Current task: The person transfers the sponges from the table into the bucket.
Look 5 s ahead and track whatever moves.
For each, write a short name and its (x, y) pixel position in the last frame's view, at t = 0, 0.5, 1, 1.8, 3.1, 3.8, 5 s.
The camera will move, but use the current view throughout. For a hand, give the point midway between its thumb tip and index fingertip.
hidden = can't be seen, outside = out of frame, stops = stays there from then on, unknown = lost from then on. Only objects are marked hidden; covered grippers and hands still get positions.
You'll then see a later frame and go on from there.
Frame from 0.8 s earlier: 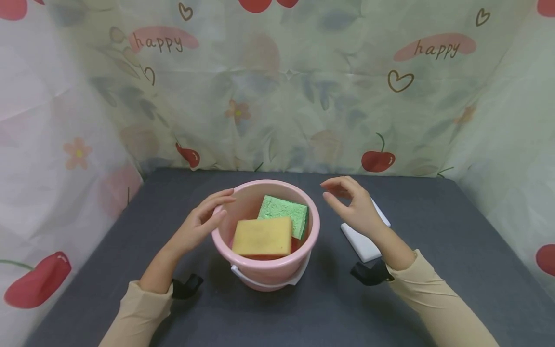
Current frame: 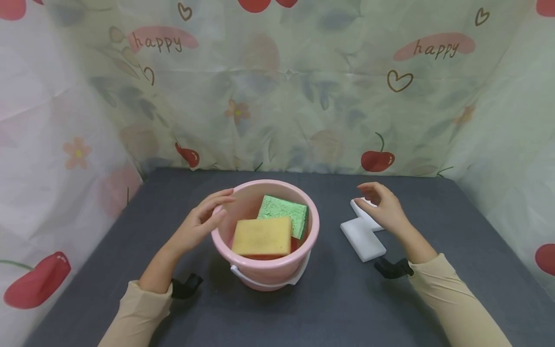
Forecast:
white sponge: (369, 214) (369, 214) (369, 214) (370, 213) (373, 206) (369, 196) (361, 191)
right hand: (355, 193) (368, 200) (369, 209) (369, 213) (374, 208) (370, 199) (364, 196)

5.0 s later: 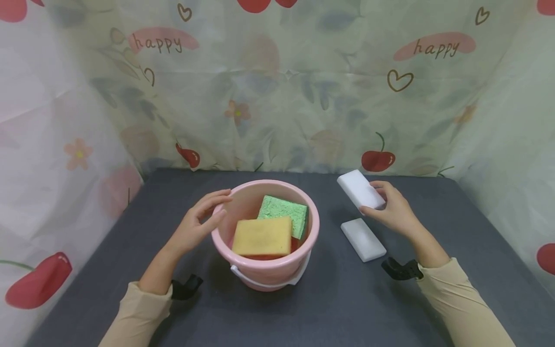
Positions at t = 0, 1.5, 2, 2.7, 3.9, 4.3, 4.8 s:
white sponge: (361, 191) (355, 185) (351, 184) (341, 185) (298, 204) (287, 210) (272, 220)
right hand: (364, 196) (359, 191) (356, 190) (347, 191) (311, 210) (302, 214) (289, 222)

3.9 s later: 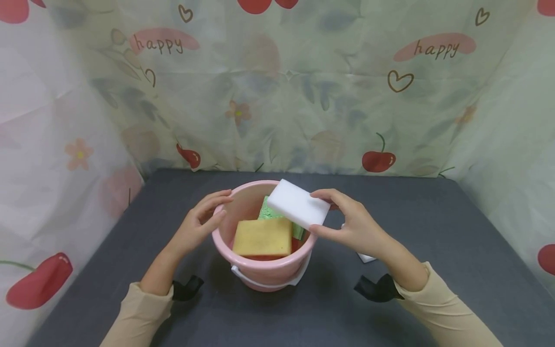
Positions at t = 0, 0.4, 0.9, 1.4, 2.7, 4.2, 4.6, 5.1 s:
white sponge: (298, 204) (287, 210) (273, 220) (263, 229) (261, 240) stops
right hand: (312, 211) (302, 215) (289, 222) (279, 227) (286, 220) (356, 216) (358, 226) (359, 232)

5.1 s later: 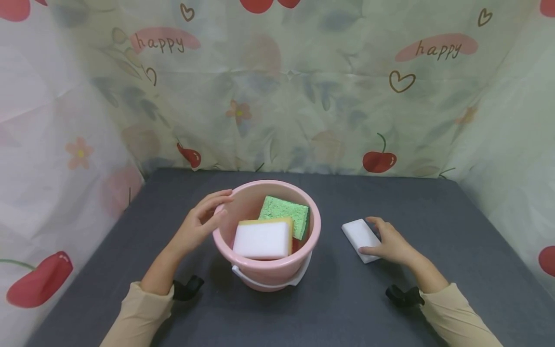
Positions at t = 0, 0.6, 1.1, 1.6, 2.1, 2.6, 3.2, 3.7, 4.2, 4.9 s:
white sponge: (363, 240) (362, 238) (361, 232) (361, 226) (360, 218) (361, 213) (359, 204) (355, 197) (350, 191) (332, 186)
right hand: (359, 233) (359, 234) (359, 229) (359, 224) (360, 217) (361, 213) (359, 205) (357, 199) (353, 194) (337, 191)

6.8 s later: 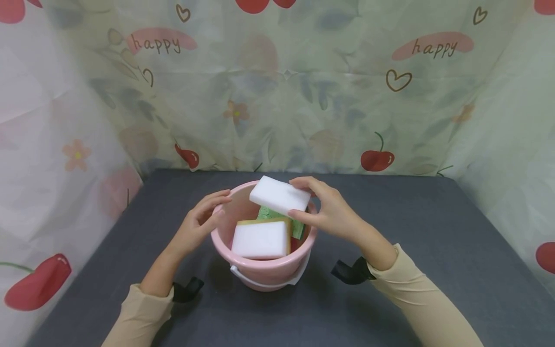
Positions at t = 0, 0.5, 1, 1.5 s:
white sponge: (280, 197) (273, 198) (267, 202) (264, 209)
right hand: (290, 198) (283, 199) (277, 202) (272, 203)

